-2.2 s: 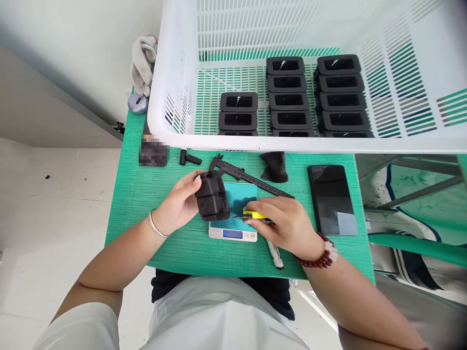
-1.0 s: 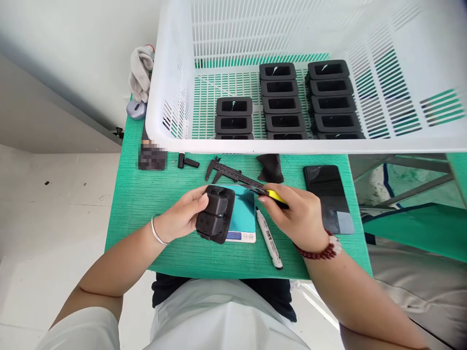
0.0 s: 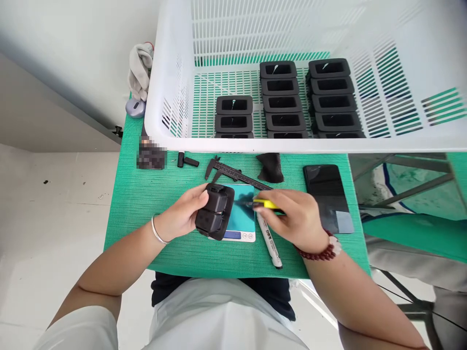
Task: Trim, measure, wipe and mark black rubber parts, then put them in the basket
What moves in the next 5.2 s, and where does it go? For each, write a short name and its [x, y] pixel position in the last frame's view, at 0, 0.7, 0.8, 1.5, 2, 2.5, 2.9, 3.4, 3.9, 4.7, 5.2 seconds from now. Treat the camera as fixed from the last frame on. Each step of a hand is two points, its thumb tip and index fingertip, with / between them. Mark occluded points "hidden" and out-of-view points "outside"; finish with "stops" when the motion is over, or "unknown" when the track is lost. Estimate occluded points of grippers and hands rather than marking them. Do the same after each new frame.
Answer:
black rubber part: [215, 211] [211, 226] [211, 224] [213, 211] [214, 210] [209, 202] [212, 205] [209, 202] [211, 207] [218, 218] [217, 201]
yellow utility knife: [269, 204] [273, 206] [270, 217] [261, 214] [258, 211] [266, 198] [259, 207] [259, 204] [257, 212] [258, 211] [271, 206]
left hand: [209, 191]/[223, 197] [216, 229]/[220, 228] [215, 226]/[220, 225] [225, 223]/[221, 207] [227, 220]/[219, 206] [222, 209]/[213, 199] [224, 213]/[217, 202] [223, 212]/[214, 200] [224, 218]/[216, 205] [230, 231]/[221, 216] [227, 219]/[222, 197]
right hand: [253, 207]/[253, 202] [256, 209]/[255, 207] [254, 217]/[254, 215] [251, 209]/[252, 204] [249, 206]/[251, 200] [249, 200]/[253, 197] [250, 202]/[253, 197] [248, 203]/[252, 199] [246, 210]/[248, 205] [245, 213]/[247, 207] [253, 209]/[252, 204]

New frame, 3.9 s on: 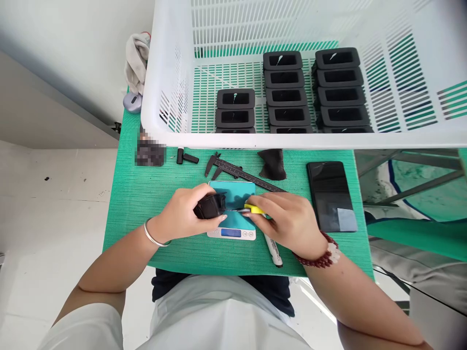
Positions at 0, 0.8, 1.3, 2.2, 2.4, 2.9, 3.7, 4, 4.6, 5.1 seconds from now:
black rubber part: [210, 205] [217, 217] [216, 199] [220, 205] [221, 208] [217, 200] [212, 196] [219, 205] [194, 189] [211, 191]
yellow utility knife: [258, 210] [258, 209] [272, 204] [266, 208] [270, 202] [261, 209] [273, 197] [270, 191] [249, 217] [270, 204]
left hand: [223, 216]/[215, 203] [229, 230]/[220, 214] [226, 217]/[222, 195] [228, 225]/[222, 206] [229, 227]/[221, 208] [228, 217]/[219, 202] [225, 208]/[215, 197] [229, 221]/[219, 207] [186, 173]/[203, 183] [215, 188]/[202, 181]
right hand: [247, 208]/[248, 203] [245, 211]/[247, 205] [254, 207]/[252, 202] [249, 207]/[249, 205] [251, 206]/[251, 204] [247, 208]/[249, 204] [255, 197]/[257, 192] [255, 195]/[257, 190] [241, 219]/[242, 211] [256, 201]/[256, 197]

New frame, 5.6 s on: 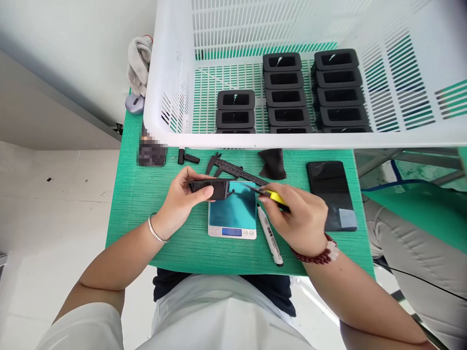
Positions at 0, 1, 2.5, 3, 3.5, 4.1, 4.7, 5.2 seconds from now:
black rubber part: [210, 190] [218, 203] [221, 220] [220, 198] [203, 175] [195, 182] [209, 191] [203, 183]
yellow utility knife: [277, 197] [268, 216] [289, 176] stops
black caliper: [245, 175] [245, 175] [245, 175] [248, 176] [251, 168] [246, 199] [240, 207] [241, 200]
left hand: [217, 188]/[199, 183] [216, 201]/[213, 193] [218, 246]/[223, 207] [219, 210]/[215, 179] [191, 170]/[200, 164] [176, 165]/[198, 156] [190, 197]/[216, 175] [194, 184]/[210, 164]
right hand: [257, 196]/[258, 192] [259, 211]/[255, 203] [276, 173]/[278, 171] [263, 181]/[259, 177] [264, 176]/[260, 175] [257, 206]/[262, 193] [245, 210]/[262, 206] [245, 204]/[260, 198]

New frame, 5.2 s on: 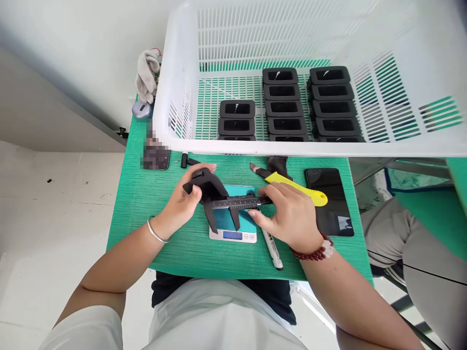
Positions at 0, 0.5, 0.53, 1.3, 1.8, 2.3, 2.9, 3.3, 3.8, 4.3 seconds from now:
black rubber part: [207, 186] [213, 184] [213, 184] [216, 189] [204, 175] [213, 190] [222, 198] [214, 188] stops
black caliper: [243, 202] [248, 200] [248, 201] [244, 201] [261, 176] [258, 178] [259, 186] [257, 182] [262, 184] [263, 185]
left hand: [198, 186]/[214, 168] [195, 184]/[210, 171] [194, 184]/[210, 171] [190, 174]/[213, 179] [172, 166]/[208, 162] [199, 206]/[219, 174] [215, 217]/[230, 185] [204, 202]/[221, 175] [203, 202]/[211, 182] [205, 201]/[215, 179]
right hand: [246, 207]/[260, 202] [256, 206]/[268, 204] [257, 206]/[267, 203] [262, 205]/[257, 192] [267, 192]/[286, 174] [265, 191]/[283, 179] [262, 196]/[272, 185] [266, 195]/[274, 171] [263, 193]/[277, 180] [263, 196]/[278, 195]

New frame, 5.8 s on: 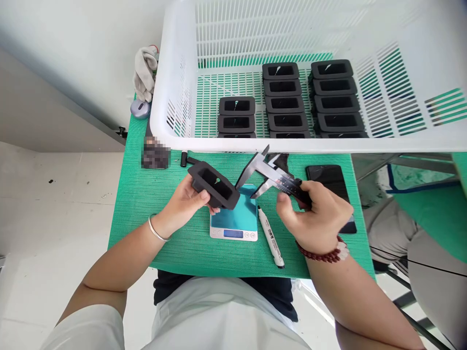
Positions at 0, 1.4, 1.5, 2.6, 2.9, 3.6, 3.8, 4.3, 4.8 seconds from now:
black rubber part: [214, 186] [234, 210] [234, 210] [200, 193] [201, 187] [206, 182] [209, 186] [209, 185] [217, 192]
black caliper: [279, 178] [261, 189] [261, 189] [253, 170] [253, 169] [252, 177] stops
dark wiping cloth: [279, 160] [279, 160] [279, 160] [279, 160] [279, 160] [281, 169] [275, 189] [253, 193] [232, 205]
left hand: [209, 191]/[213, 186] [231, 225]/[218, 204] [232, 226]/[219, 203] [188, 177]/[203, 180] [189, 171]/[209, 170] [200, 177]/[207, 173] [208, 189]/[207, 175] [210, 189]/[207, 176] [218, 198]/[215, 183]
right hand: [277, 191]/[288, 195] [258, 199]/[274, 198] [258, 199]/[275, 199] [283, 164]/[287, 168] [285, 165]/[278, 169] [284, 168]/[290, 173] [279, 180]/[283, 185] [261, 180]/[257, 179] [238, 192]/[243, 197]

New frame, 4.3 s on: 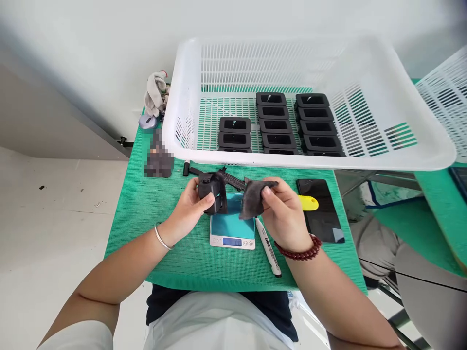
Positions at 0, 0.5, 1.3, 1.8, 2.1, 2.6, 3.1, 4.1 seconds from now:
black rubber part: [212, 193] [220, 199] [223, 207] [230, 269] [225, 313] [246, 310] [261, 284] [273, 254]
dark wiping cloth: [255, 197] [235, 210] [241, 220] [266, 268] [283, 348] [275, 349] [284, 318] [310, 281]
left hand: [215, 195]/[210, 185] [221, 204]/[217, 191] [236, 222]/[227, 199] [239, 290]/[230, 242] [235, 348]/[227, 275] outside/[254, 284] [291, 325]/[266, 259] [294, 275]/[273, 231]
right hand: [260, 189]/[255, 188] [239, 199]/[243, 204] [241, 208]/[241, 214] [274, 258]/[271, 261] [286, 311]/[279, 309] [272, 305]/[267, 315] [280, 283]/[275, 293] [304, 259]/[297, 266]

